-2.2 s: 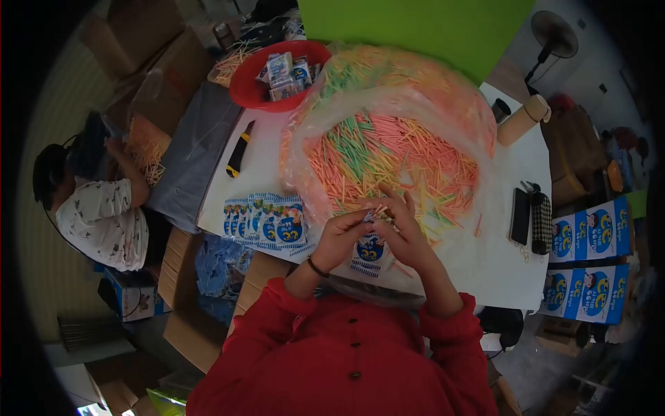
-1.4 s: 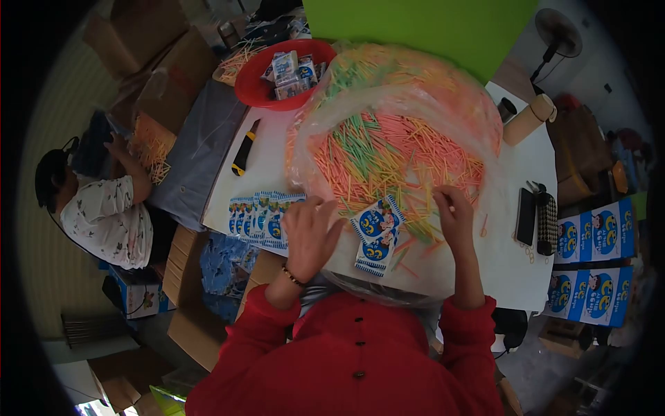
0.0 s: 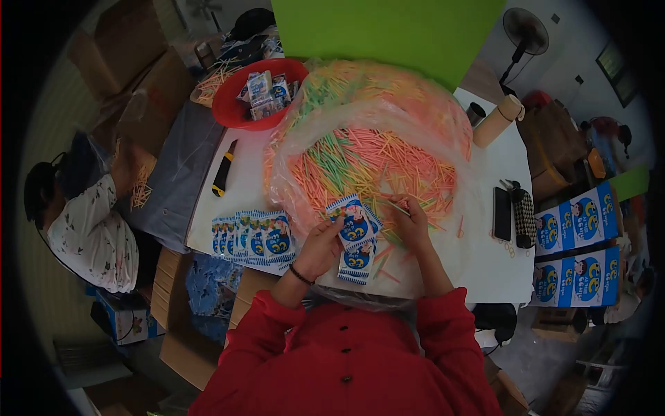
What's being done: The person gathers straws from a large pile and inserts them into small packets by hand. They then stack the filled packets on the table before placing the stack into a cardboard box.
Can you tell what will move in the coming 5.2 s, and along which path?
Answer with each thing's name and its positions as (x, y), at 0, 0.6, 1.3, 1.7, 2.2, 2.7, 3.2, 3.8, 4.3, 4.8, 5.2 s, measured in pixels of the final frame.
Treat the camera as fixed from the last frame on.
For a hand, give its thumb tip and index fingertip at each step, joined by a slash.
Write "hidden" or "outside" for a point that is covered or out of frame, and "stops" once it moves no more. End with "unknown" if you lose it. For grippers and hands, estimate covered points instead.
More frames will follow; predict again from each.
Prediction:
blue and white packet: (352, 220) (361, 226) (359, 224) (338, 228) (279, 226) (283, 235) stops
blue and white packet: hidden hidden hidden (349, 225) (349, 225) (349, 225) (365, 218) (358, 216) (356, 208) (353, 206) (366, 218)
bunch of pink straws: (400, 205) (395, 208) (370, 212) hidden hidden hidden hidden hidden hidden hidden hidden
bunch of pink straws: hidden hidden hidden hidden hidden hidden (400, 192) (418, 190) (423, 196) (421, 200) (413, 208)
left hand: (344, 223)/(351, 216) (357, 233)/(361, 227) (359, 226)/(365, 212) (339, 229)/(337, 213) (291, 228)/(279, 207) (352, 222)/(346, 211) (358, 219)/(353, 213) (345, 212)/(347, 193) (338, 202)/(349, 203) (346, 210)/(348, 200) (362, 228)/(366, 227)
right hand: (396, 205)/(393, 199) (401, 200)/(395, 196) (366, 223)/(363, 203) (400, 206)/(403, 177) (364, 137)/(364, 131) (370, 140)/(372, 135) (395, 197)/(393, 194) (412, 192)/(408, 188) (422, 192)/(419, 186) (411, 201)/(407, 195) (418, 198)/(410, 195)

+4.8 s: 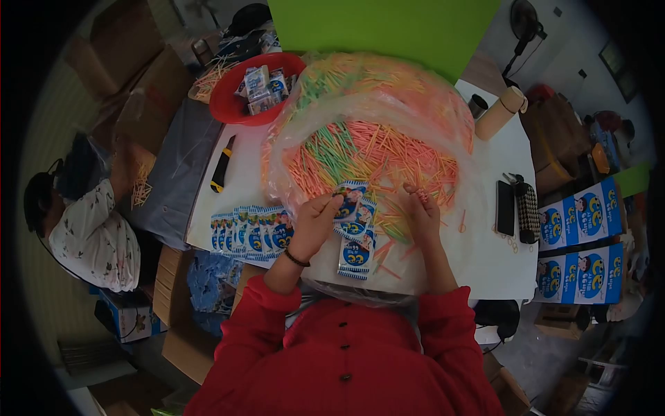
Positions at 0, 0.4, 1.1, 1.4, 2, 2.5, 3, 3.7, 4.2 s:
blue and white packet: (349, 201) (364, 213) (354, 225) (296, 229) (282, 231) (287, 230) stops
bunch of pink straws: (421, 194) (412, 203) (365, 216) hidden hidden hidden hidden hidden hidden
bunch of pink straws: hidden hidden hidden hidden hidden (402, 181) (425, 177) (423, 203) (400, 207)
left hand: (343, 205)/(345, 195) (360, 224)/(365, 222) (357, 228)/(365, 215) (299, 229)/(289, 210) (337, 221)/(330, 207) (352, 210)/(347, 202) (348, 201)/(358, 200) (354, 220)/(356, 214) (360, 228)/(365, 217)
right hand: (411, 195)/(406, 189) (417, 192)/(409, 189) (366, 228)/(357, 200) (411, 190)/(408, 175) (372, 147)/(370, 138) (395, 185)/(392, 179) (417, 175)/(410, 170) (431, 188)/(423, 189) (405, 196)/(395, 195)

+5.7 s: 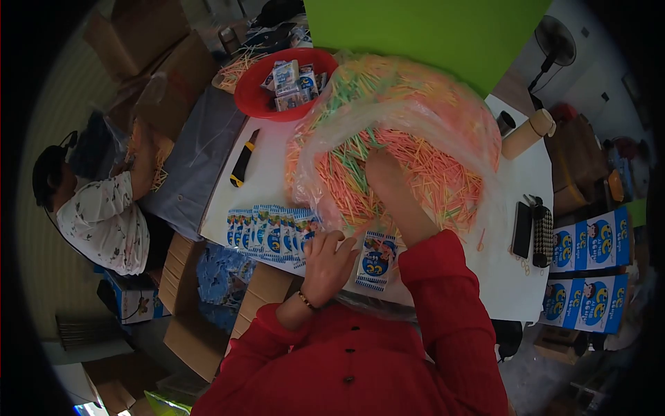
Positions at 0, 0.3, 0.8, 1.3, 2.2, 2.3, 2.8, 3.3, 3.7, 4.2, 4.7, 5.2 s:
blue and white packet: (377, 256) (377, 256) (378, 255) (371, 240) (376, 238) (382, 238) (381, 239) (343, 255) (311, 237) (307, 242) stops
blue and white packet: hidden hidden hidden (378, 257) (378, 257) (378, 257) (378, 257) (378, 257) (378, 257) (378, 257) (380, 249) (367, 231)
bunch of green straws: hidden (411, 159) (436, 198) (455, 197) (453, 214) (444, 220) (397, 233) hidden hidden hidden hidden hidden
bunch of yellow straws: hidden hidden hidden hidden hidden hidden hidden hidden hidden (398, 176) (436, 203) (442, 209)
left hand: (354, 252)/(352, 236) (368, 254)/(363, 236) (376, 254)/(363, 242) (360, 239)/(368, 227) (374, 236)/(379, 234) (380, 242)/(386, 234) (380, 248)/(385, 239) (353, 261)/(354, 243) (311, 235)/(300, 217) (355, 252)/(354, 232) (377, 248)/(369, 230) (364, 225)/(372, 223)
right hand: (367, 164)/(377, 155) (401, 164)/(400, 162) (427, 199)/(424, 192) (446, 192)/(443, 190) (459, 203)/(451, 198) (453, 208)/(445, 206) (392, 233)/(382, 235) (459, 201)/(446, 199) (372, 189)/(383, 174) (390, 184)/(391, 175) (428, 201)/(425, 196) (453, 198)/(444, 194)

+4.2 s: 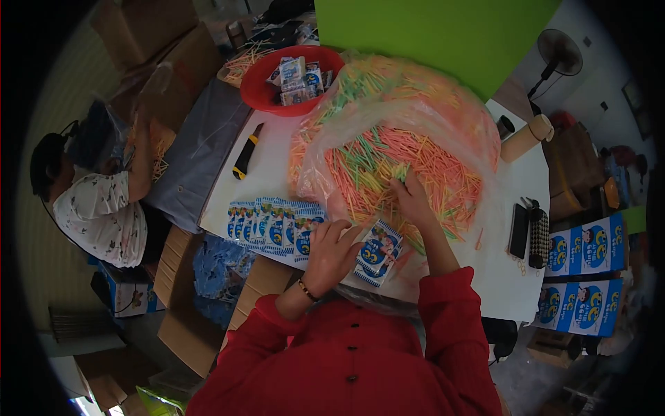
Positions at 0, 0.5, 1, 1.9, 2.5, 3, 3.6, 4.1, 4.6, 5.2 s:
blue and white packet: (378, 250) (382, 245) (371, 225) (383, 235) (317, 230) (309, 229) stops
blue and white packet: hidden hidden (395, 250) (395, 250) (395, 250) (395, 250) (411, 246) (407, 238) (401, 222) (393, 221)
bunch of yellow straws: (401, 174) (437, 201) (442, 208) (399, 229) hidden hidden hidden hidden hidden hidden
bunch of yellow and orange straws: hidden hidden hidden hidden hidden hidden hidden (427, 214) (446, 206) (432, 202)
left hand: (358, 246)/(358, 226) (379, 243)/(372, 226) (369, 220)/(376, 218) (383, 245)/(389, 237) (319, 235)/(310, 210) (387, 247)/(373, 233) (386, 243)/(369, 237) (376, 236)/(370, 232) (368, 216)/(377, 215) (364, 218)/(372, 215)
right hand: (393, 181)/(394, 173) (429, 199)/(426, 194) (453, 197)/(445, 193) (389, 239)/(383, 221) (464, 227)/(466, 218) (418, 237)/(425, 220) (425, 216)/(426, 210) (425, 212)/(424, 209) (438, 207)/(438, 201) (424, 207)/(424, 199)

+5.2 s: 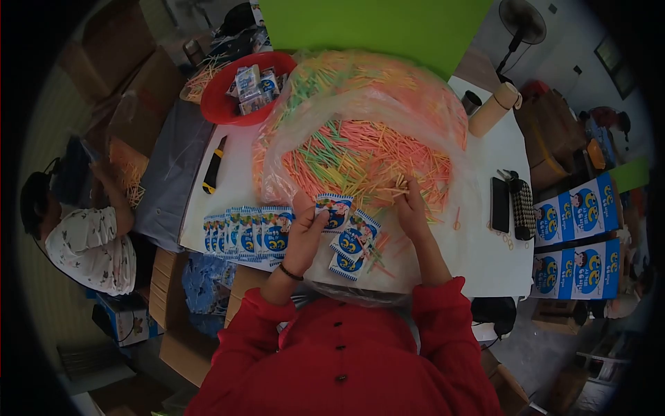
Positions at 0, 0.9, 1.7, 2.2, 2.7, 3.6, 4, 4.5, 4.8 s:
blue and white packet: (332, 212) (340, 212) (337, 212) (341, 218) (344, 216) (346, 216) (340, 210) (330, 202) (345, 200)
bunch of yellow and orange straws: (397, 188) (381, 174) (391, 172) (415, 185) (409, 188) (356, 201) hidden hidden hidden
left hand: (326, 214)/(335, 210) (331, 210)/(341, 207) (329, 211)/(339, 207) (337, 214)/(340, 212) (338, 212)/(348, 211) (346, 221)/(353, 210) (347, 216)/(342, 191) (339, 213)/(335, 191) (353, 211)/(348, 185)
right hand: (389, 194)/(388, 186) (382, 181)/(383, 167) (388, 174)/(389, 166) (423, 168)/(418, 171) (406, 188)/(401, 187) (358, 215)/(348, 197) (376, 178)/(375, 166) (391, 179)/(392, 180) (396, 174)/(396, 169)

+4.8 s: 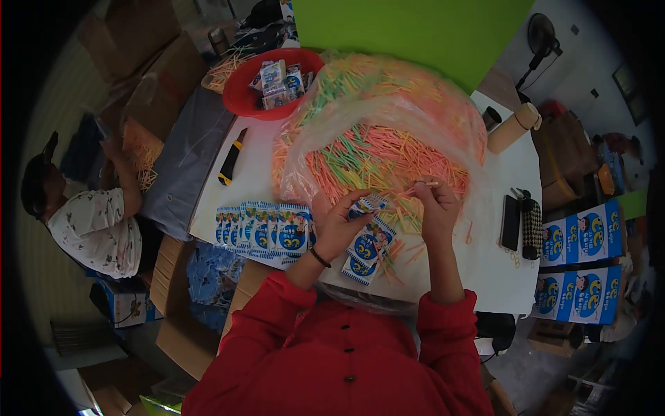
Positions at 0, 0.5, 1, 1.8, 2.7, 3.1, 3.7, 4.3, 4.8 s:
blue and white packet: (367, 206) (364, 210) (365, 212) (368, 210) (293, 227) (294, 235) stops
blue and white packet: (370, 241) (370, 241) (370, 241) (370, 241) (370, 241) (370, 241) (371, 237) (355, 212) (351, 197)
few orange straws: (424, 185) (386, 194) (375, 207) (387, 202) hidden hidden hidden hidden hidden
bunch of orange straws: hidden hidden hidden hidden hidden hidden (458, 196) (446, 205) (446, 197)
left hand: (372, 217)/(370, 191) (373, 219)/(372, 198) (380, 217)/(382, 199) (374, 217)/(377, 203) (295, 223)/(285, 199) (351, 235)/(351, 216) (369, 234)/(358, 226) (355, 208)/(356, 201) (348, 201)/(350, 191)
right hand: (419, 185)/(418, 180) (382, 202)/(381, 195) (376, 208)/(371, 201) (397, 205)/(395, 195) (474, 211)/(471, 208) (445, 211)/(444, 195) (442, 200)/(443, 196) (455, 188)/(450, 186) (444, 189)/(440, 189)

